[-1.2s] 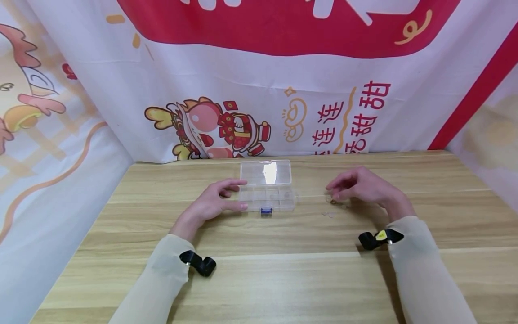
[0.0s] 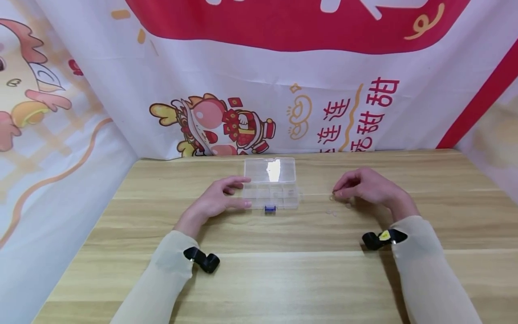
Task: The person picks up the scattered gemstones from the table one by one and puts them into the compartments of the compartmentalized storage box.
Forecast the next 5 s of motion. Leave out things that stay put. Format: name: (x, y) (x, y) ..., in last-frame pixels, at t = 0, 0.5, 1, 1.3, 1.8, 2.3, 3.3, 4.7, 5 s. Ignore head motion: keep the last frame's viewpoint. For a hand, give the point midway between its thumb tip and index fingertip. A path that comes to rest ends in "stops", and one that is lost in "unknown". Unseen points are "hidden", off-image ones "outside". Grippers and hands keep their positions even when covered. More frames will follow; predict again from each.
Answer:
small amber gemstone: (333, 193) (325, 181) (316, 178) (310, 177) (297, 179) (288, 180) (270, 184) (243, 186) (243, 185)
right hand: (329, 193) (321, 181) (314, 177) (306, 177) (294, 178) (286, 180) (267, 183) (240, 185) (240, 185)

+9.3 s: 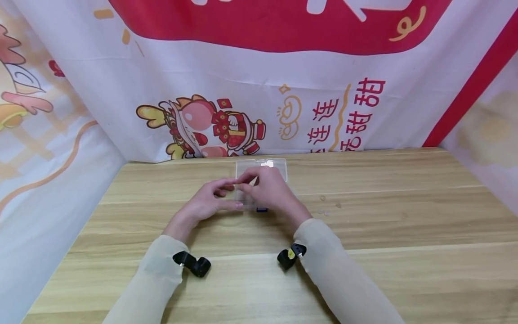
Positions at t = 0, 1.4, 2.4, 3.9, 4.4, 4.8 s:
small translucent gemstone: (322, 198) hidden hidden (317, 198) (309, 195) (303, 194)
right hand: (234, 185) (279, 183) (309, 194) (312, 196) (306, 194) (301, 194)

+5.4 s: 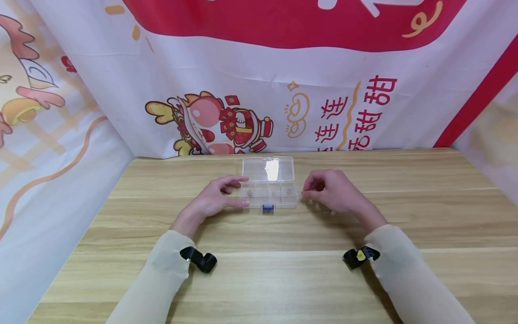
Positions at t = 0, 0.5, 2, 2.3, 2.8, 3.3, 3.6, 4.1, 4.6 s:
small translucent gemstone: (303, 193) (300, 192) (295, 192) (293, 192) (292, 193) (292, 194) (292, 194) (292, 194) hidden
right hand: (300, 194) (298, 193) (292, 193) (291, 193) (289, 195) (289, 195) (289, 196) (290, 195) (294, 193)

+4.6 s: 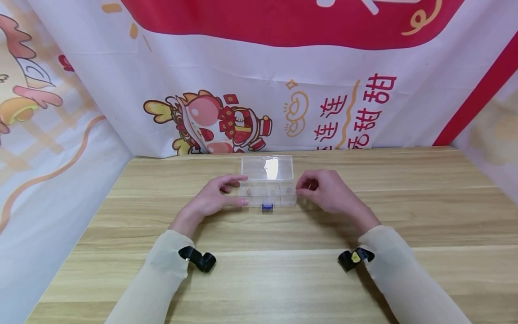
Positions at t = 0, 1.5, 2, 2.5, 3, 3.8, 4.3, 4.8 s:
small clear gemstone: hidden (331, 211) (331, 211) (331, 211) (331, 211) (322, 208) (319, 194) (314, 189)
right hand: (293, 192) (308, 205) (308, 205) (313, 207) (322, 210) (319, 206) (316, 194) (312, 189)

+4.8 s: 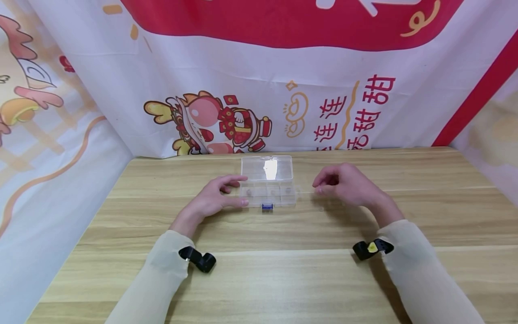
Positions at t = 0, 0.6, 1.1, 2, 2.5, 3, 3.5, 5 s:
small clear gemstone: (314, 189) (305, 188) (297, 187) (282, 192) (278, 195) (277, 196) (277, 196) hidden
right hand: (312, 189) (302, 190) (294, 189) (279, 194) (274, 196) (273, 197) (273, 197) (295, 197)

